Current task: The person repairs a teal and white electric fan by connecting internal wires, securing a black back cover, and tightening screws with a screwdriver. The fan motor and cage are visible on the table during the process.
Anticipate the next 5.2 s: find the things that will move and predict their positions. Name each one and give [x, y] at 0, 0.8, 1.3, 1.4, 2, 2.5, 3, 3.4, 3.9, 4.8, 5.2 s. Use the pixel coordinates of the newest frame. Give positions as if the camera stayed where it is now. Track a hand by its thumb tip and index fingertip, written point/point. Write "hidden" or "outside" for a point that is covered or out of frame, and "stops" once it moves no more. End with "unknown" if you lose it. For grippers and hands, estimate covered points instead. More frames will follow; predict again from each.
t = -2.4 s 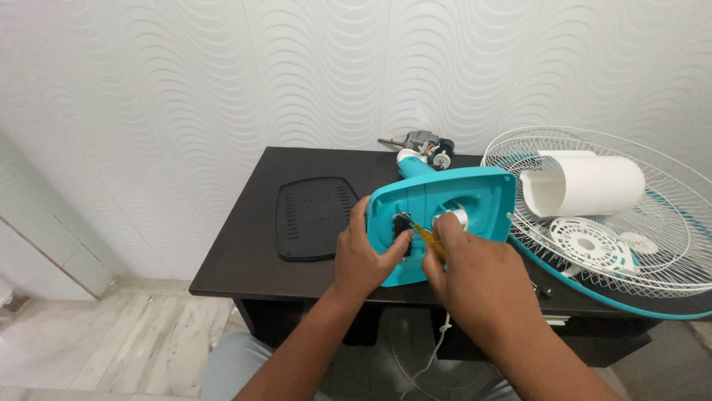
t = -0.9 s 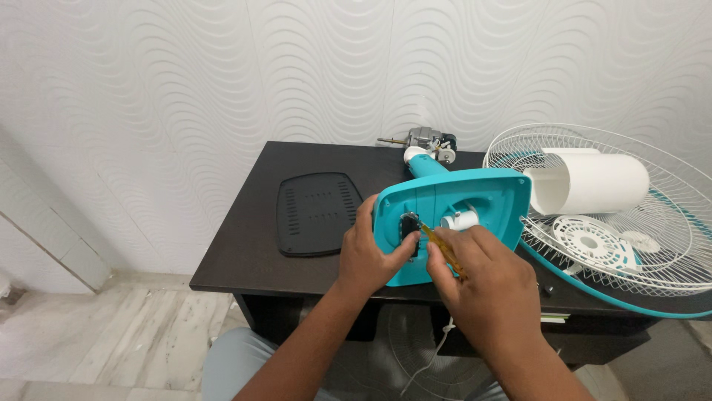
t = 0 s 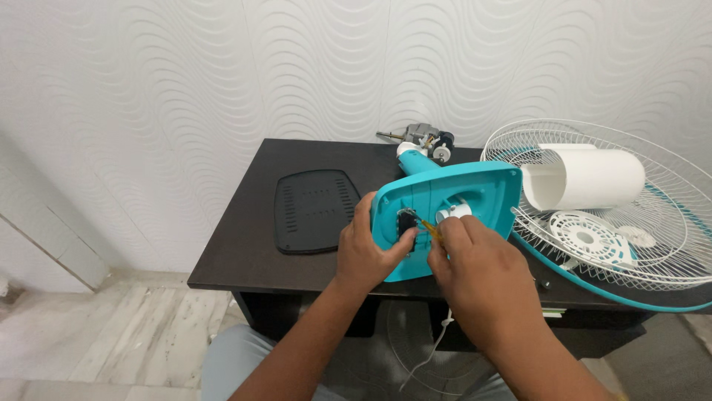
yellow-handled screwdriver: [433, 232] [431, 228] [432, 229] [432, 230] [429, 229] [428, 226] [431, 226] [429, 225] [428, 224] [451, 235] [439, 256]
right hand: [431, 249]/[444, 236] [435, 251]/[446, 238] [431, 244]/[446, 237] [433, 250]/[444, 229] [423, 241]/[446, 245] [453, 262]/[434, 217] [432, 239]/[440, 234] [428, 234]/[436, 235] [431, 228]/[429, 231] [443, 235]/[446, 237] [430, 254]/[434, 252]

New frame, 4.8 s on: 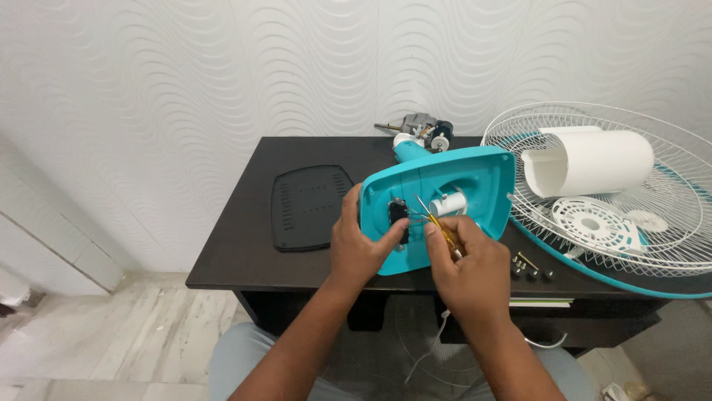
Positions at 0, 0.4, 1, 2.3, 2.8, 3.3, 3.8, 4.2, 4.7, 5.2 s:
yellow-handled screwdriver: [441, 228] [431, 250] [428, 248] [465, 254] [478, 245] [453, 244] [450, 248] [452, 247] [505, 276] [563, 273]
left hand: [405, 224]/[367, 184] [400, 217]/[370, 180] [400, 218]/[376, 190] [389, 219]/[376, 206] [381, 231]/[352, 215] [409, 261]/[407, 246] [410, 251]/[412, 242] [407, 258]/[408, 253] [401, 255]/[405, 254] [398, 257]/[403, 254]
right hand: [431, 229]/[436, 231] [422, 249]/[427, 246] [422, 255]/[422, 254] [445, 258]/[454, 261] [441, 248]/[458, 248] [437, 247]/[437, 246] [436, 255]/[433, 261] [436, 250]/[434, 255] [507, 285]/[518, 264] [574, 283]/[573, 268]

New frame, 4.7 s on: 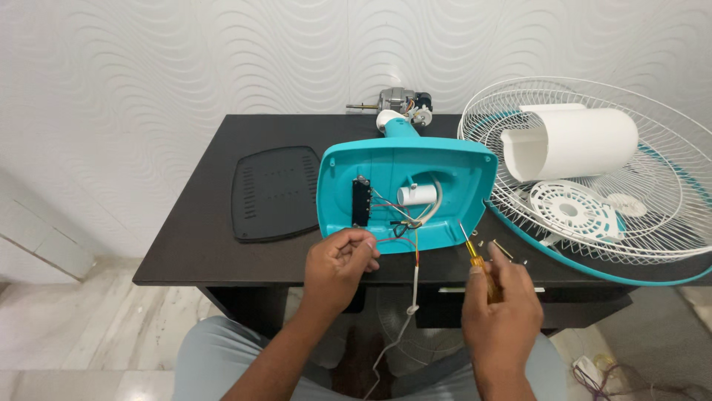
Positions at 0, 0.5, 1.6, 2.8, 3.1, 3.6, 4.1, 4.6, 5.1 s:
yellow-handled screwdriver: [477, 262] [537, 257] [531, 254] stops
thin red wire: [389, 239] [390, 239] [374, 240] [374, 242] [373, 241] [375, 237] [380, 232] [379, 222] [376, 210]
left hand: [370, 242]/[375, 240] [368, 244]/[374, 240] [366, 242]/[371, 243] [370, 244]/[370, 244] [368, 240]/[370, 246] [361, 235]/[355, 271] [358, 208]/[327, 179] [358, 211]/[347, 204] [355, 210]/[345, 208]
right hand: [480, 270]/[491, 248] [549, 266]/[548, 250] [383, 248]/[381, 234] [377, 247]/[378, 237] [378, 246]/[378, 238] [380, 243]/[381, 235] [383, 234]/[385, 232] [381, 227]/[382, 221] [380, 219]/[382, 211]

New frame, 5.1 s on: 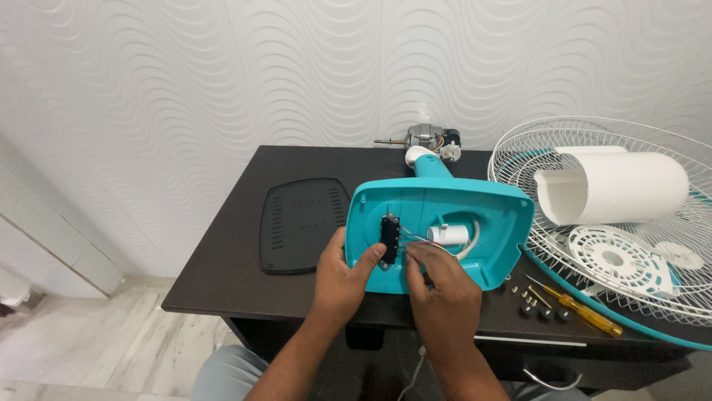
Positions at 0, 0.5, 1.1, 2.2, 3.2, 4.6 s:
thin red wire: [405, 248] [405, 247] [405, 249] [404, 254] [397, 265] [389, 273]
left hand: [383, 246]/[372, 242] [384, 244]/[375, 241] [385, 246]/[376, 244] [384, 245]/[377, 243] [382, 277]/[371, 270] [384, 281]/[387, 269]
right hand: [409, 257]/[411, 250] [411, 256]/[410, 248] [411, 253]/[410, 248] [410, 256]/[408, 252] [404, 268]/[401, 262] [397, 273]/[393, 267]

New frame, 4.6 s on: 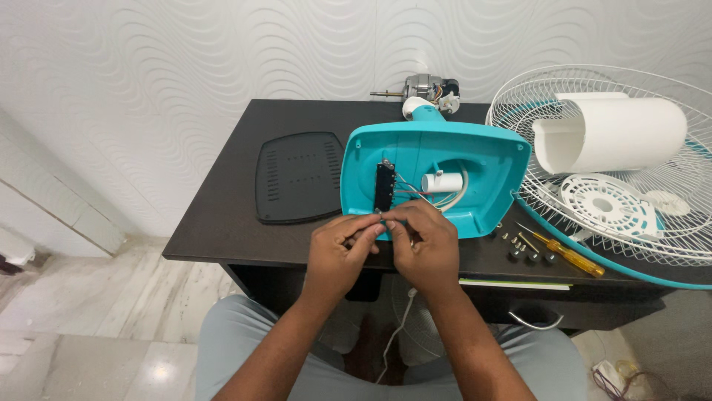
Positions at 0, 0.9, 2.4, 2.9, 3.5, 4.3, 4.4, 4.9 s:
teal fan base housing: [434, 179] [434, 179] [434, 179] [434, 179] [433, 181] [421, 172] [408, 164] [402, 160]
thin red wire: [384, 221] [376, 218] [377, 221] [380, 220] [399, 209] [391, 195] [388, 191] [373, 177]
left hand: [379, 229]/[381, 217] [370, 220]/[373, 228] [371, 224]/[372, 220] [370, 219]/[355, 249] [374, 196]/[348, 169] [367, 178]/[364, 181] [355, 173]/[357, 174] [348, 171]/[353, 171]
right hand: [391, 220]/[387, 214] [379, 223]/[378, 211] [379, 227]/[381, 217] [382, 224]/[385, 214] [402, 210]/[405, 209] [400, 203]/[396, 199] [392, 195]/[394, 190] [382, 178]/[378, 176]

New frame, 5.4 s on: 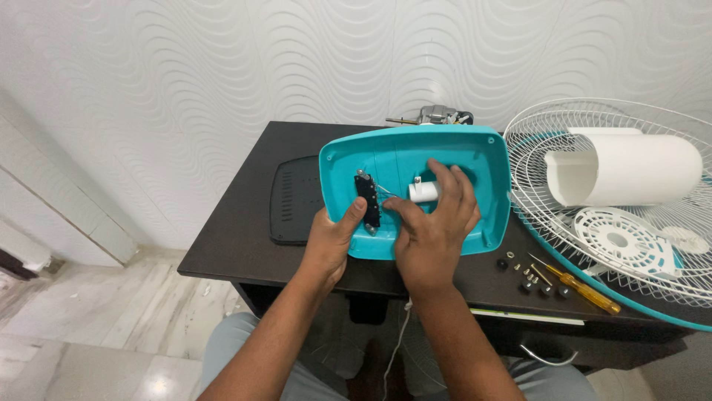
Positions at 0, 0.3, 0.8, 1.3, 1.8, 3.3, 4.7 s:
teal fan base housing: [415, 190] [416, 192] [424, 201] [432, 207] [431, 206] [430, 206] [437, 213]
thin red wire: [385, 206] [389, 208] [412, 239] [411, 226] [399, 224] [394, 222] [395, 232]
left hand: [363, 199]/[367, 203] [365, 201]/[368, 204] [370, 204]/[372, 208] [376, 207]/[375, 211] [376, 206]/[374, 213] [375, 207]/[374, 212] [381, 212]/[378, 215]
right hand: [400, 207]/[389, 206] [403, 211]/[394, 213] [396, 242]/[387, 240] [420, 225]/[410, 227] [406, 223]/[401, 226] [398, 222]/[388, 225] [400, 235]/[390, 232]

